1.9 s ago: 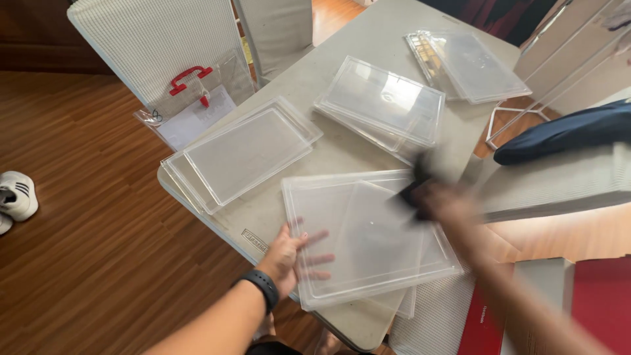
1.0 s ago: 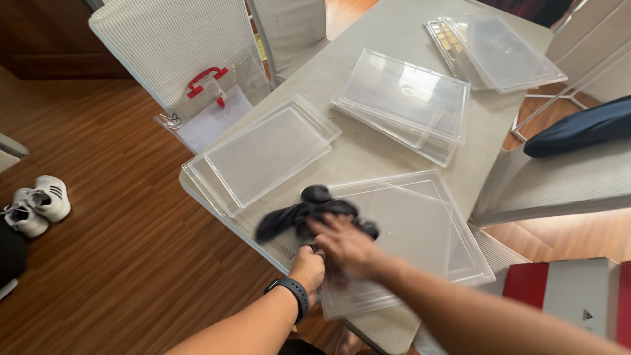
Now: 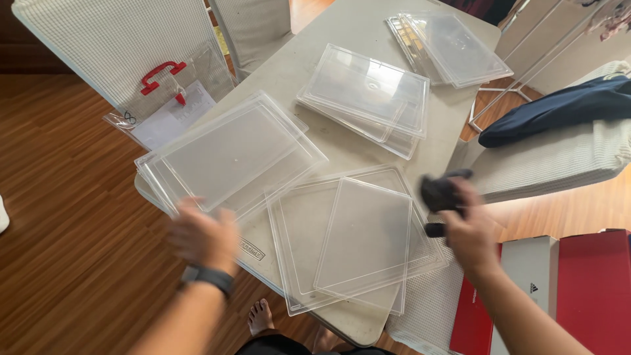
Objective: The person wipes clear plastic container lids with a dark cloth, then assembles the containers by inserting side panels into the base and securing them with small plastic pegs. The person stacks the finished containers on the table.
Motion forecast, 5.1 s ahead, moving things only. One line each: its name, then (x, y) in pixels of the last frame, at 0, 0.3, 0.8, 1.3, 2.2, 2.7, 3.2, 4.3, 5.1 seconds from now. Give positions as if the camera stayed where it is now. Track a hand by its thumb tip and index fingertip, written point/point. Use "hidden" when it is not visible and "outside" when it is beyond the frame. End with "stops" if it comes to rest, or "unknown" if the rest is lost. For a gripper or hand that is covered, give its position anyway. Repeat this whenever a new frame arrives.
dark cloth: (441, 197) (399, 218) (399, 220) (393, 248) (381, 200) (441, 205) (329, 265) (409, 232) (288, 231)
small clear plastic panel: (365, 243) (365, 243) (377, 258) (384, 246) (365, 257) (377, 228) (333, 276) (252, 164) (259, 179)
large clear plastic panel: (350, 240) (350, 240) (350, 240) (350, 240) (350, 240) (350, 240) (350, 240) (350, 240) (370, 255)
left hand: (229, 218)/(208, 206) (371, 278)/(322, 252) (359, 269)/(339, 264) (341, 255)/(331, 234) (320, 223)/(328, 204) (287, 186)/(304, 207) (261, 225)/(304, 224) (228, 179)/(208, 174) (296, 297)/(278, 272)
right hand: (442, 216)/(450, 186) (397, 247)/(397, 214) (402, 251)/(404, 218) (379, 254)/(385, 243) (387, 226)/(392, 201) (449, 216)/(435, 212) (325, 258)/(321, 245) (397, 243)/(424, 221) (299, 258)/(294, 228)

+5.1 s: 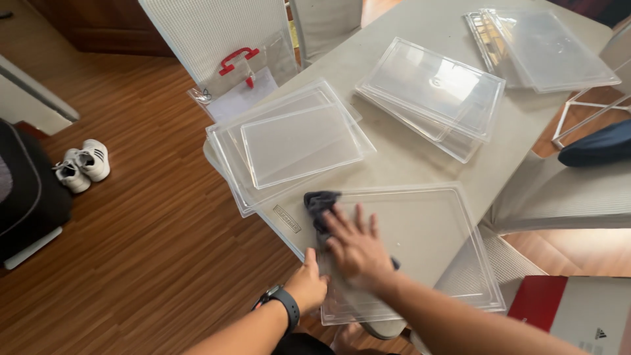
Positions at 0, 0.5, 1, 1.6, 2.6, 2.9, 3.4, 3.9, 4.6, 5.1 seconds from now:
dark cloth: (325, 215) (341, 210) (373, 254) (471, 256) (373, 256) (346, 277) (383, 210) (506, 240) (447, 248) (447, 221)
large clear plastic panel: (402, 251) (417, 258) (404, 263) (417, 281) (408, 246) (398, 262) (400, 253) (401, 275) (300, 143) (303, 142)
left hand: (323, 279)/(310, 253) (337, 281)/(321, 252) (328, 261)/(324, 259) (328, 278)/(326, 257) (330, 249)/(337, 249) (322, 269)/(329, 268) (329, 267)/(336, 265) (319, 251)/(325, 254) (245, 166)/(209, 166) (254, 176)/(234, 181)
right hand: (331, 242)/(331, 213) (339, 231)/(344, 204) (356, 284)/(366, 259) (472, 295)/(487, 266) (367, 289)/(364, 266) (365, 302)/(365, 267) (369, 223)/(372, 202) (512, 238)/(511, 213) (459, 240)/(446, 224) (456, 208)/(445, 193)

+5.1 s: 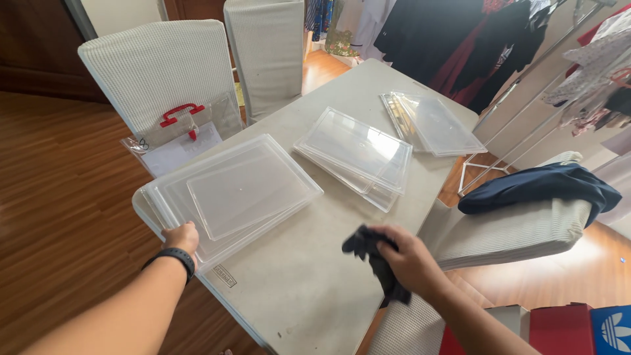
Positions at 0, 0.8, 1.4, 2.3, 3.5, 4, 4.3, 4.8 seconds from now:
dark cloth: (377, 258) (358, 249) stops
stack of clear plastic panels: (235, 195) (235, 195) (229, 189) (235, 202) (380, 127) (382, 109) (387, 99) (434, 105)
stack of clear plastic panels: (355, 153) (355, 153) (355, 153) (355, 153) (355, 153) (355, 153) (355, 153) (362, 142)
left hand: (190, 227)/(166, 233) (147, 208)/(158, 198) (192, 222)/(166, 218) (182, 223)/(159, 238) (365, 127)/(359, 134) (367, 121)/(362, 121) (353, 101)/(355, 115) (381, 140)/(377, 137)
right hand: (380, 245)/(371, 233) (207, 222)/(215, 202) (279, 209)/(299, 185) (277, 185)/(286, 191) (413, 151)/(406, 157) (413, 132)/(402, 136) (418, 116)/(409, 120) (454, 122)/(451, 123)

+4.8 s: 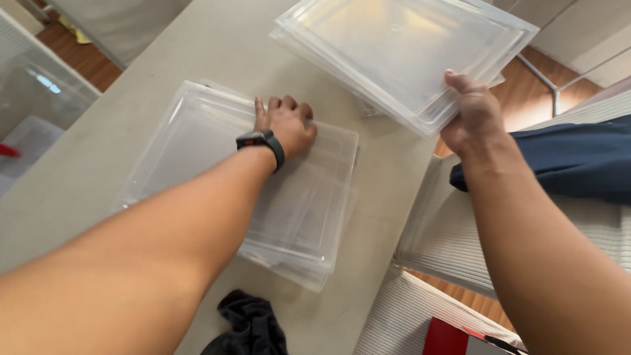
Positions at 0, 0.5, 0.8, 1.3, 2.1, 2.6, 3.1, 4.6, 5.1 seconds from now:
stack of clear plastic panels: (404, 44) (252, 93) (244, 107) stops
stack of clear plastic panels: (246, 177) (168, 278) (111, 341) (154, 209) (154, 209) (154, 209) hidden (225, 266) (246, 192)
stack of clear plastic panels and frames: (419, 57) (419, 57) (419, 57) (419, 57) (411, 65) (415, 55) (419, 68) outside outside
left hand: (313, 126)/(309, 115) (271, 197)/(269, 177) (200, 226)/(202, 209) (194, 319)/(203, 306) (412, 117)/(366, 92) (403, 93)/(361, 88) (397, 89)/(362, 83) outside outside
right hand: (451, 72)/(447, 67) (319, 112)/(322, 115) (331, 145)/(346, 140) (385, 256)/(398, 239) (464, 86)/(453, 103) (450, 97)/(450, 107) (457, 103)/(446, 107) (177, 346)/(143, 308) (198, 275)/(163, 235)

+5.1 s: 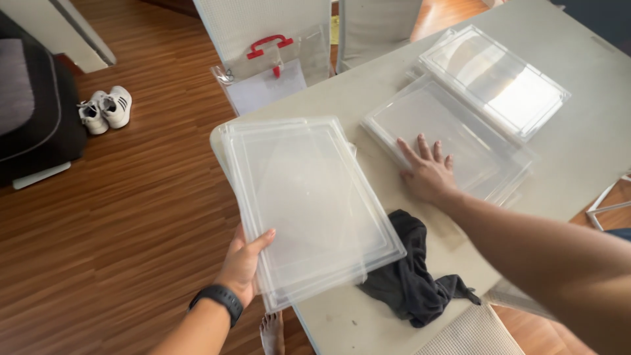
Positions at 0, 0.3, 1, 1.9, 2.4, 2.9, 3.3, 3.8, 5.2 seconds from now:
dark cloth: (412, 276) (412, 276) (600, 145) (560, 145) stops
stack of clear plastic panels and frames: (308, 205) (332, 182) (362, 205) (325, 202) stops
large clear plastic panel: hidden hidden hidden (365, 201) (362, 201) (321, 142) (276, 138) (290, 143) (468, 157)
left hand: (277, 229)/(263, 212) (298, 206)/(286, 195) (337, 240)/(323, 263) (290, 185)/(284, 165) (283, 139)/(295, 140) (191, 83)/(224, 108) (143, 89)/(166, 105) (175, 129)/(185, 129) (249, 166)/(268, 153)
right hand: (403, 173)/(400, 138) (422, 211)/(439, 190) outside (416, 252)/(439, 258) (447, 259)/(452, 251) (426, 198)/(432, 187) (369, 166)/(374, 155) (382, 167)/(392, 155) (505, 204)/(492, 194)

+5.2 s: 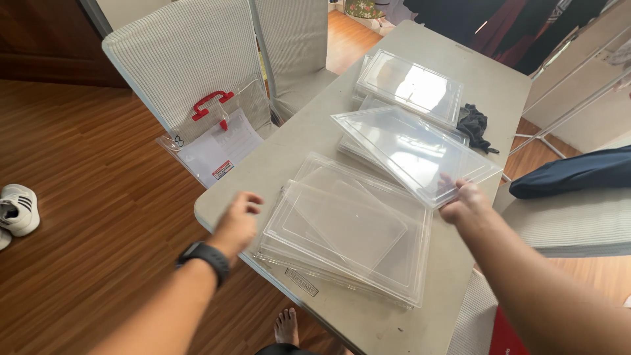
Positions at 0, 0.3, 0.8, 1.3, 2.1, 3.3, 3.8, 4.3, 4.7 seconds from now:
large clear plastic panel: (416, 153) (402, 149) (403, 143) stops
large clear plastic panel: (347, 233) (359, 222) (374, 210) (368, 195) (341, 210) stops
large clear plastic panel: hidden hidden hidden hidden (346, 297) (432, 330) (376, 309) (304, 239) (315, 244)
clear plastic container frame: hidden hidden hidden (335, 252) (343, 312) (352, 320) stops
left hand: (245, 224)/(259, 204) (298, 218)/(281, 197) (294, 181)/(318, 192) (322, 268)/(329, 229) (274, 294)/(261, 275) (346, 329)/(349, 314) (368, 301)/(382, 287) (299, 230)/(306, 217) (306, 233)/(314, 222)
right hand: (457, 182)/(444, 177) (457, 184)/(453, 186) (445, 246)/(433, 246) (431, 242)/(425, 234) (415, 298)/(428, 306) (518, 318)/(500, 325) (451, 256)/(439, 261) (410, 260)/(403, 243) (402, 249)/(425, 215)

